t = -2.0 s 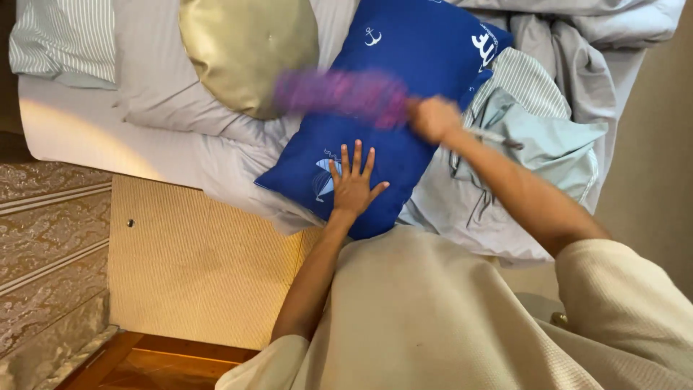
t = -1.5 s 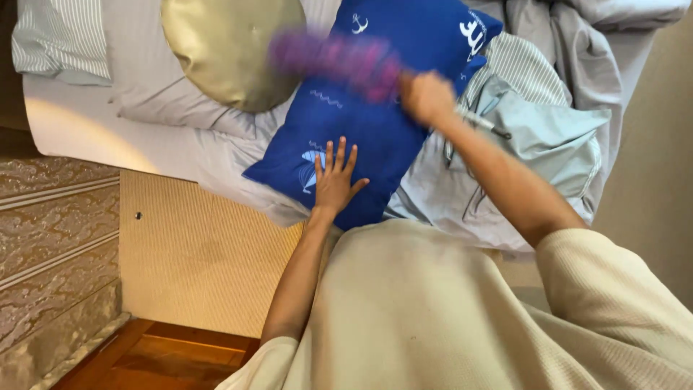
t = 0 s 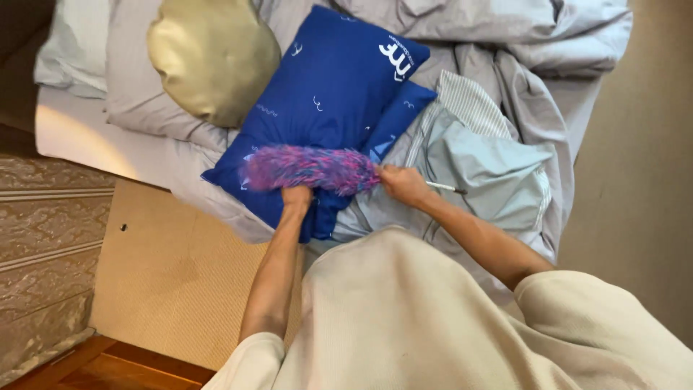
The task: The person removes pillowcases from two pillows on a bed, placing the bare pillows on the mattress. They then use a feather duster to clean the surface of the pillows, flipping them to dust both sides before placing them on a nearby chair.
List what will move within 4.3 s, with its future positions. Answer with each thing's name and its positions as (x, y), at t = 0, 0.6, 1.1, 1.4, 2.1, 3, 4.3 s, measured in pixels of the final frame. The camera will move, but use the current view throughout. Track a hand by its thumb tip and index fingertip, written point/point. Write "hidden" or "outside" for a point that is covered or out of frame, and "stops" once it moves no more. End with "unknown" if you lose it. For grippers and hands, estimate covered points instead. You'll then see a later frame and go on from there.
pink and purple feather duster: (319, 170) (396, 41) (350, 86) (296, 129) (342, 113) (313, 157) (272, 189)
blue nautical print pillow: (323, 114) (304, 117) (327, 144) (343, 115) (342, 131) (344, 126) (351, 121)
left hand: (311, 173)/(307, 161) (262, 157)/(273, 149) (260, 176)/(260, 180) (314, 173)/(277, 157) (318, 187)/(280, 166) (314, 195)/(276, 175) (244, 174)/(240, 177)
right hand: (383, 179)/(373, 169) (418, 106)/(416, 108) (383, 133)/(381, 129) (351, 150)/(354, 148) (403, 127)/(403, 127) (374, 169)/(374, 167) (327, 197)/(316, 192)

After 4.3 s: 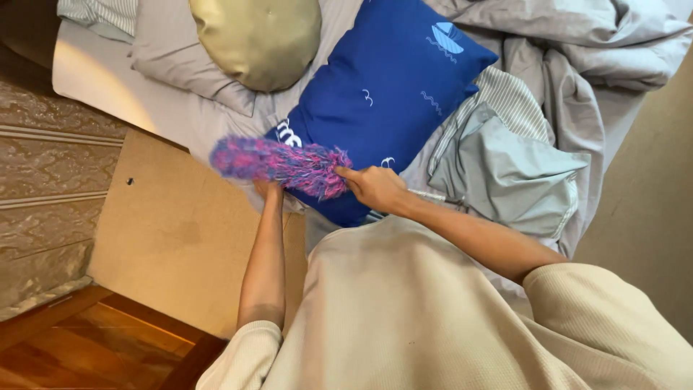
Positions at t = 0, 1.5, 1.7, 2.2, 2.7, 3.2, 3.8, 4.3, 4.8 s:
pink and purple feather duster: (295, 167) (499, 83) (493, 88) (414, 18) (383, 77) (483, 51) (332, 113) (389, 39) (400, 21)
blue nautical print pillow: (379, 108) (387, 113) (385, 110) (380, 101) (379, 94) (383, 119) (388, 106) (376, 114) (375, 115)
left hand: (261, 148)/(256, 151) (342, 113)/(331, 122) (322, 93)/(324, 116) (409, 178)/(404, 189) (302, 103)/(281, 112) (323, 145)/(312, 143) (284, 86)/(278, 92) (269, 112)/(283, 113) (270, 122)/(285, 126)
right hand: (351, 183)/(339, 175) (473, 113)/(463, 125) (465, 112)/(456, 125) (427, 99)/(427, 102) (399, 148)/(405, 152) (470, 103)/(469, 110) (375, 151)/(379, 156) (411, 108)/(413, 117) (417, 88)/(419, 98)

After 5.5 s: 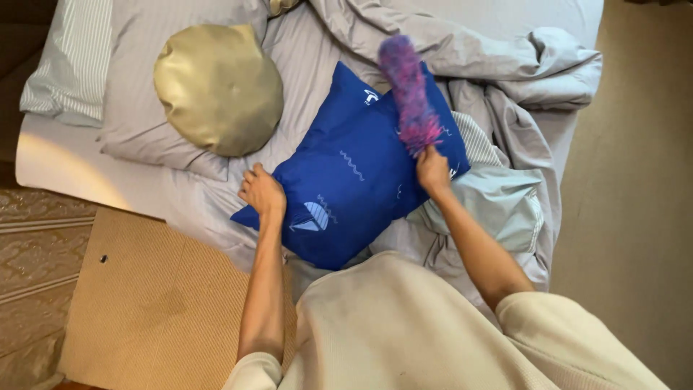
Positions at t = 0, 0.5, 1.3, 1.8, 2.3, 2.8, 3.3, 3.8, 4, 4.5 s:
pink and purple feather duster: (412, 103) (383, 124) (408, 79) (365, 119) (329, 102) (308, 130) (364, 160) (415, 203) (390, 193) (336, 201)
blue nautical print pillow: (363, 168) (368, 165) (354, 143) (314, 165) (305, 166) (322, 170) (316, 177) (322, 201) (347, 217) (361, 211)
left hand: (274, 170)/(265, 167) (351, 150)/(337, 155) (302, 125)/(305, 136) (277, 191)/(286, 200) (275, 197)/(284, 209) (274, 183)/(263, 193) (284, 192)/(278, 207) (284, 221)/(296, 219) (348, 258)/(350, 260) (318, 199)/(310, 186)
right hand: (426, 151)/(425, 152) (429, 161)/(430, 161) (424, 157)/(420, 157) (373, 164)/(375, 168) (355, 156)/(356, 157) (350, 173)/(351, 170) (395, 219)/(395, 217) (429, 268)/(426, 261) (413, 254)/(411, 250) (370, 249)/(372, 239)

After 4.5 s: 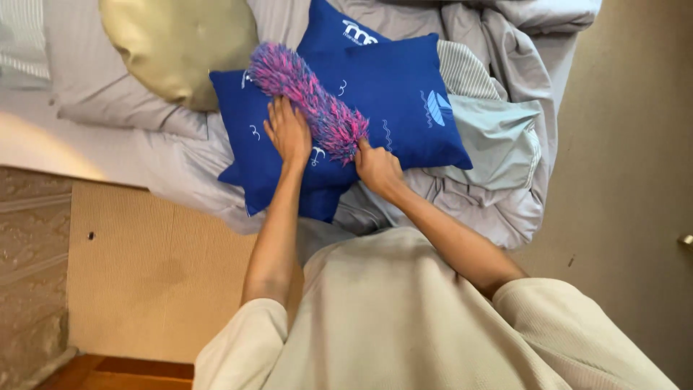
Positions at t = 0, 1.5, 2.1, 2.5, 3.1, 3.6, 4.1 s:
pink and purple feather duster: (316, 106) (290, 93) (288, 119) (306, 124) (465, 251) outside outside
blue nautical print pillow: (346, 117) (338, 103) (368, 100) (329, 115) (441, 263) outside outside
left hand: (298, 112)/(286, 99) (256, 159)/(236, 150) (279, 153)/(264, 147) (266, 124)/(248, 122) (411, 277)/(399, 276) outside outside
right hand: (362, 152)/(363, 144) (345, 138)/(341, 129) (338, 158)/(337, 149) (335, 183)/(341, 170) (398, 279)/(399, 276) outside/(444, 386) outside

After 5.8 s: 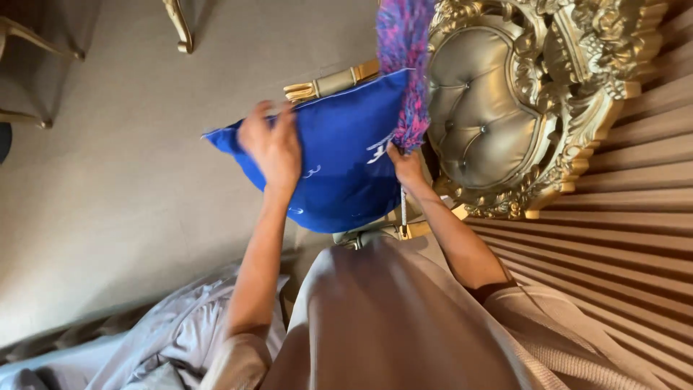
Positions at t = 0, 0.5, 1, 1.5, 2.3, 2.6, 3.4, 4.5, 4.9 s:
pink and purple feather duster: (407, 76) (436, 82) (459, 95) (410, 95) (436, 107) (446, 103) (281, 218) outside outside
blue nautical print pillow: (330, 154) (350, 140) (338, 153) (361, 142) (373, 134) (385, 131) (380, 124) hidden hidden
left hand: (294, 117)/(289, 106) (307, 184)/(300, 184) (294, 162)/(284, 159) (335, 187)/(310, 177) (369, 193)/(348, 180) (361, 208)/(344, 198) (288, 293)/(293, 280) outside outside
right hand: (385, 142)/(386, 151) (411, 126)/(412, 145) (425, 124)/(428, 128) (414, 154)/(426, 150) (413, 168)/(415, 177) (425, 165)/(430, 176) (343, 234)/(355, 237) outside outside

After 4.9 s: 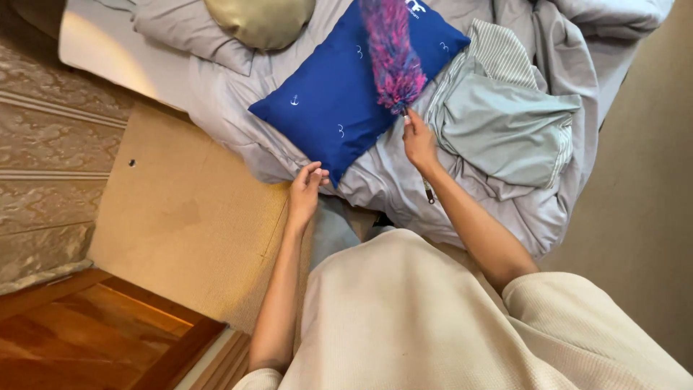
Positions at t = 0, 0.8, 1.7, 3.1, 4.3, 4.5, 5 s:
pink and purple feather duster: (395, 56) (414, 33) (399, 14) (419, 8) outside outside outside
blue nautical print pillow: (352, 87) (388, 100) (368, 101) (358, 117) outside (341, 19) (336, 31)
left hand: (319, 171)/(321, 164) (320, 111)/(291, 91) (310, 133)/(308, 140) (340, 68)/(324, 80) outside outside (260, 6)/(257, 5)
right hand: (408, 123)/(405, 112) (409, 99)/(409, 90) (418, 65)/(413, 59) (417, 53)/(413, 56) outside outside outside

